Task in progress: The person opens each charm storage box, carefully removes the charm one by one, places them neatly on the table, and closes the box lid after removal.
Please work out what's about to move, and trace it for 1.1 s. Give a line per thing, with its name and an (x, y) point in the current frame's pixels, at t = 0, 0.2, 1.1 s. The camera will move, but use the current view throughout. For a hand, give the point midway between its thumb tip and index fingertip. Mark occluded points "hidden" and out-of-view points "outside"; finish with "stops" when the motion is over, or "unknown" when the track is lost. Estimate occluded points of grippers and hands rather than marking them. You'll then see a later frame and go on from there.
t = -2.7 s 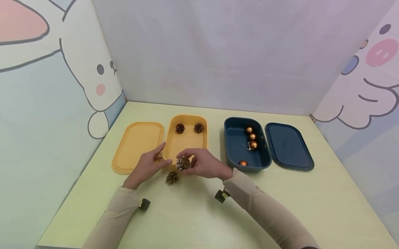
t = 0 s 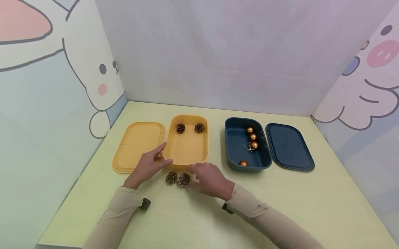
right hand: (187, 180) (188, 176) (176, 123)

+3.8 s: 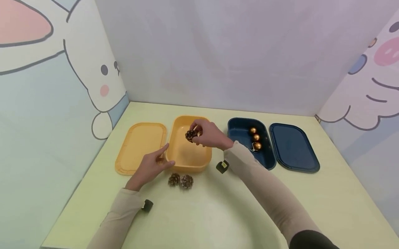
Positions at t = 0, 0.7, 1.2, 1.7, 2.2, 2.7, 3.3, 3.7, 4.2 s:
brown pine cone: (190, 136) (198, 158) (204, 174) (203, 180) (201, 182) stops
right hand: (190, 137) (198, 160) (203, 177) (202, 183) (203, 184) (205, 182) (202, 164) (196, 135) unknown

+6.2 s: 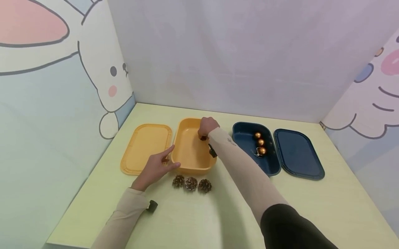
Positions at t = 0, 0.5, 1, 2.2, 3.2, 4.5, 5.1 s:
brown pine cone: (203, 137) (202, 135) (204, 138) (221, 154) (221, 181) (219, 185) (218, 187)
right hand: (202, 136) (199, 135) (200, 138) (220, 156) (220, 183) (218, 189) (219, 188)

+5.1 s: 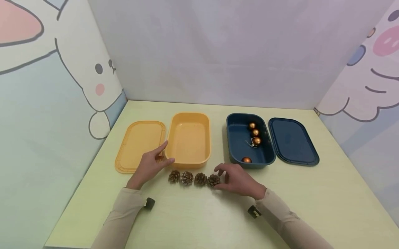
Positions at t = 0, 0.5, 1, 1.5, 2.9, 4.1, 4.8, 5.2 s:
copper ball ornament: (247, 160) (247, 160) (247, 160) (246, 159) (247, 155) (247, 155) (242, 167) (236, 177)
right hand: (215, 182) (225, 171) (243, 153) (247, 161) (248, 157) (246, 157) (241, 173) (235, 182)

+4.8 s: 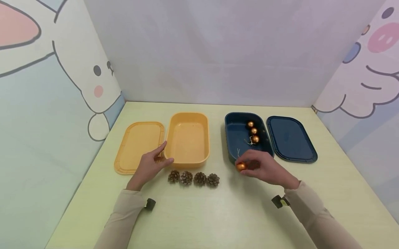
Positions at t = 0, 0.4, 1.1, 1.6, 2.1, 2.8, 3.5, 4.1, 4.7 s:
copper ball ornament: (241, 166) (235, 176) (232, 179) (228, 181) (225, 180) stops
left hand: (168, 152) (169, 153) (169, 152) (169, 152) (169, 151) (173, 137) (229, 146) (236, 151) (236, 152)
right hand: (240, 171) (235, 181) (231, 184) (230, 184) (230, 183) (238, 174) (252, 136) (255, 139) (257, 142)

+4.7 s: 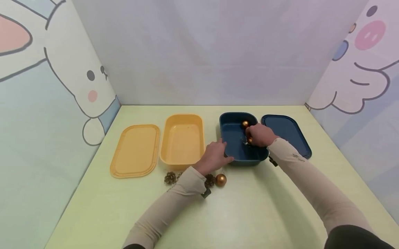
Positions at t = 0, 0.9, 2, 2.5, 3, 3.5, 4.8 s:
copper ball ornament: (251, 140) (248, 145) (242, 167) (236, 176) (232, 178) stops
right hand: (251, 141) (247, 147) (243, 171) (236, 181) (233, 182) (233, 181) (237, 173)

